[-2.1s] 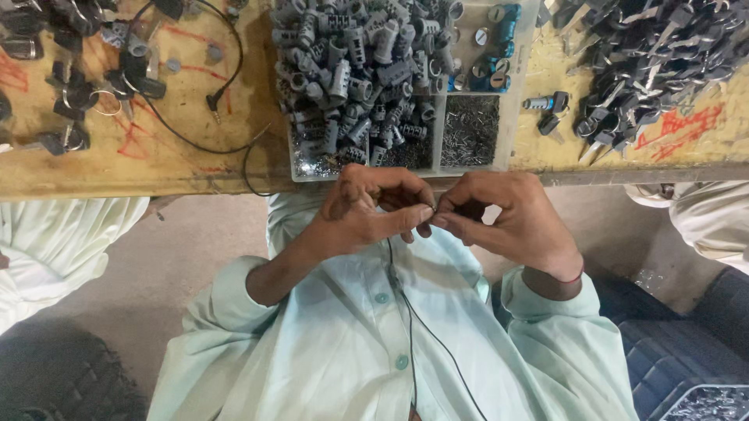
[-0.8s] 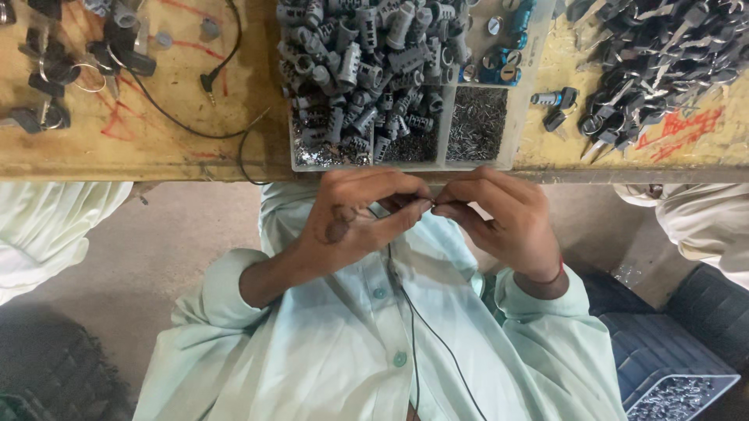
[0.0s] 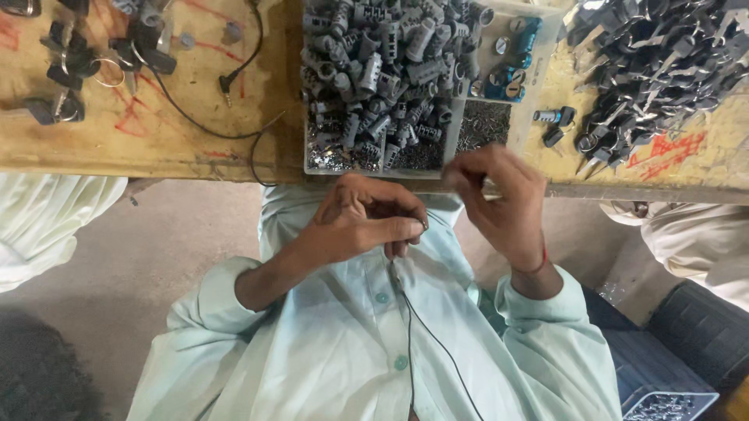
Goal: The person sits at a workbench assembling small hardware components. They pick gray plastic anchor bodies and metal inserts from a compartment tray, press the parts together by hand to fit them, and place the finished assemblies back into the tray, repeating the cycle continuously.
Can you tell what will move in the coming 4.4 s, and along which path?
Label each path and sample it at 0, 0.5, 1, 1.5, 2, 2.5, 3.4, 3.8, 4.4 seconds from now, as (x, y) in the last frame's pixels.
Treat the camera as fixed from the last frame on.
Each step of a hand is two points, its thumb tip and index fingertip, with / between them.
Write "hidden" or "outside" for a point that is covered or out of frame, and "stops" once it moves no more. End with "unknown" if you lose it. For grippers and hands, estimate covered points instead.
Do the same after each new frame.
gray plastic lock cylinder: hidden (431, 191) (420, 191) (427, 196) (417, 199) (424, 205) (435, 192) (432, 167) hidden
left hand: (414, 227)/(422, 225) (414, 200)/(416, 197) (414, 203)/(406, 204) (416, 201)/(411, 197) (412, 205)/(407, 199) (421, 213)/(422, 196) (426, 200)/(431, 190) (414, 193)/(428, 177) (423, 186)/(443, 162)
right hand: (442, 176)/(449, 165) (436, 206)/(435, 177) (449, 201)/(429, 186) (442, 202)/(435, 185) (446, 210)/(430, 201) (508, 156)/(510, 137) (503, 36)/(513, 27) (450, 172)/(446, 162) (432, 175)/(431, 153)

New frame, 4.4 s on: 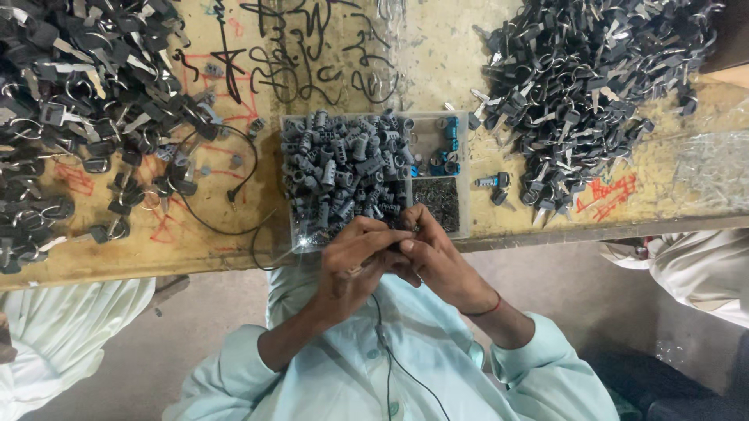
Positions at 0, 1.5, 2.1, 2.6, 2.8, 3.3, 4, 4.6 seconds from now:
black keys with blue-gray lock cylinder: (495, 182) (489, 212) (400, 250) hidden hidden hidden hidden hidden
small folded pink banknote: hidden hidden hidden hidden hidden (564, 143) (554, 190) (549, 188)
left hand: (397, 256)/(407, 233) (403, 255)/(405, 237) (405, 276)/(401, 259) (402, 306)/(396, 309) (417, 315)/(404, 313) (407, 300)/(405, 295) (421, 297)/(418, 290) (420, 294)/(416, 288)
right hand: (404, 245)/(402, 228) (460, 227)/(490, 217) (403, 280)/(411, 234) unknown

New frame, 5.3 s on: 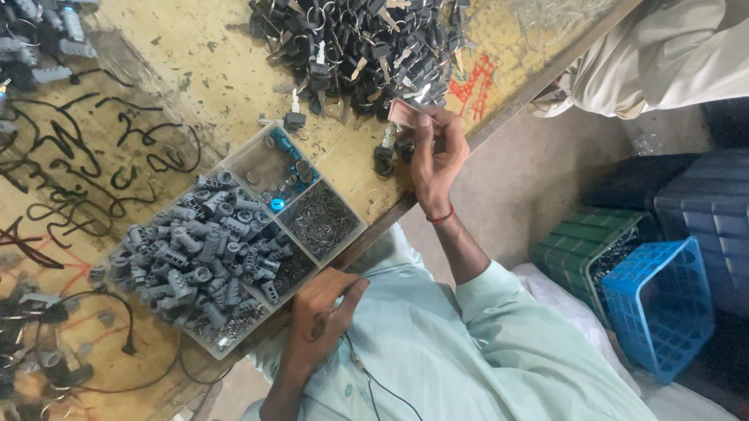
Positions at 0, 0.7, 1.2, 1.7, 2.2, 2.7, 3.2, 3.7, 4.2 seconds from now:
small folded pink banknote: (405, 115) (419, 133) (499, 100) (381, 182) (372, 194) (359, 198) stops
left hand: (362, 285)/(359, 284) (364, 286)/(360, 282) (366, 291)/(362, 285) (337, 279)/(334, 252) (332, 272)/(330, 255) (258, 329)/(248, 324) (248, 342)/(238, 322) (264, 329)/(249, 322) (310, 302)/(299, 294)
right hand: (420, 105)/(421, 95) (436, 114)/(433, 98) (511, 84)/(518, 87) (387, 183)/(384, 173) (375, 196)/(368, 178) (335, 249)/(331, 240) (329, 249)/(319, 244) (329, 250)/(320, 245) (320, 250)/(314, 243)

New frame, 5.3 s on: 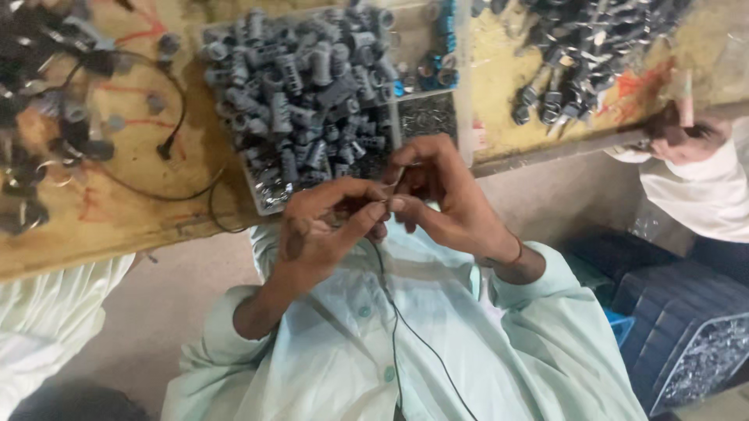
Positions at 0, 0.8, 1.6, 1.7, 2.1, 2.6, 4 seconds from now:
folded orange-white banknotes: (686, 99) (706, 87) (583, 106) (575, 102) (557, 95) (552, 107) (482, 139)
left hand: (378, 207)/(380, 194) (379, 222)/(379, 213) (400, 222)/(402, 213) (401, 221)/(403, 212) (400, 221)/(404, 213) (400, 221)/(401, 211) (420, 229)/(425, 212)
right hand: (391, 200)/(397, 166) (694, 95)/(699, 105) (593, 108)/(609, 99) (594, 105)/(593, 103) (551, 117)/(571, 84) (594, 110)/(559, 90) (472, 145)/(484, 104)

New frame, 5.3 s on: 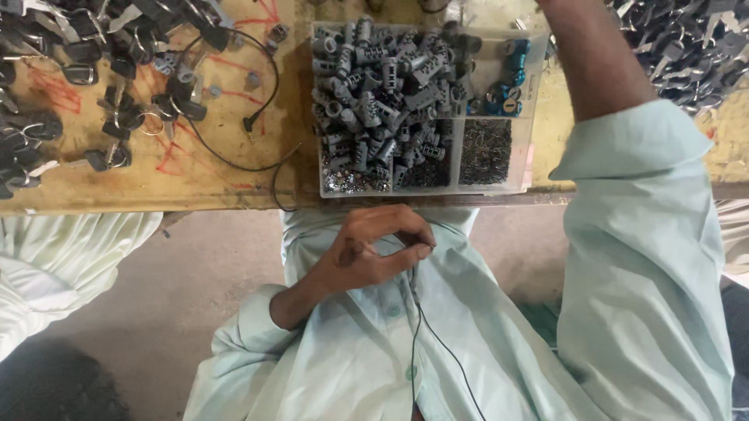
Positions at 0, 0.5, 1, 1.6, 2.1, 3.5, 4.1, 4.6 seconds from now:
gray plastic lock cylinder: hidden hidden hidden hidden hidden hidden (454, 170) (442, 200)
gray plastic lock cylinder: hidden (494, 84) (460, 97) hidden hidden hidden hidden hidden
left hand: (423, 251)/(425, 240) (426, 241)/(428, 232) (432, 253)/(433, 243) (425, 224)/(432, 217) (420, 223)/(425, 217) (422, 238)/(426, 234) (434, 238)/(436, 232) (424, 221)/(429, 219)

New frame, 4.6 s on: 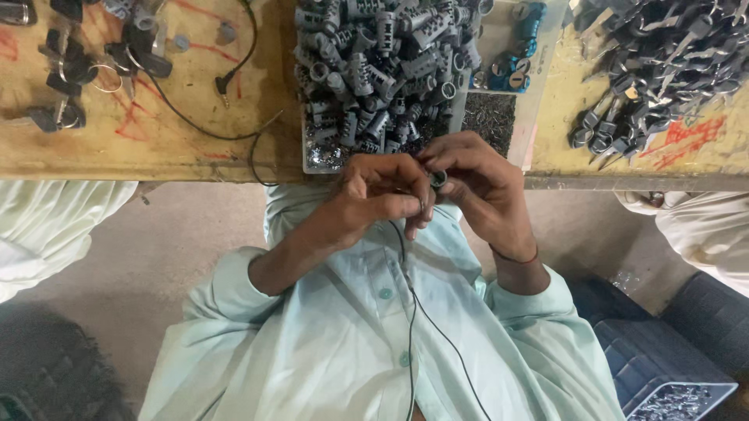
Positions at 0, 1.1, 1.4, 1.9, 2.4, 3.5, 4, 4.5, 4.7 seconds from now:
gray plastic lock cylinder: (437, 179) (436, 206) (433, 199) (433, 183) (439, 176) hidden hidden (433, 187) hidden
small blue lock cap: hidden hidden (534, 61) (466, 178) hidden (443, 201) hidden hidden hidden
left hand: (416, 201)/(422, 200) (432, 217)/(436, 205) (429, 206)/(434, 195) (420, 206)/(431, 193) (428, 199)/(445, 174) (427, 207)/(442, 187) (431, 202)/(442, 187) (437, 203)/(437, 162) (411, 188)/(412, 155)
right hand: (441, 187)/(437, 164) (490, 32)/(498, 22) (534, 63)/(537, 53) (476, 181)/(473, 165) (433, 187)/(443, 158) (459, 206)/(454, 177) (451, 206)/(439, 161) (456, 213)/(460, 143) (561, 136)/(601, 83)

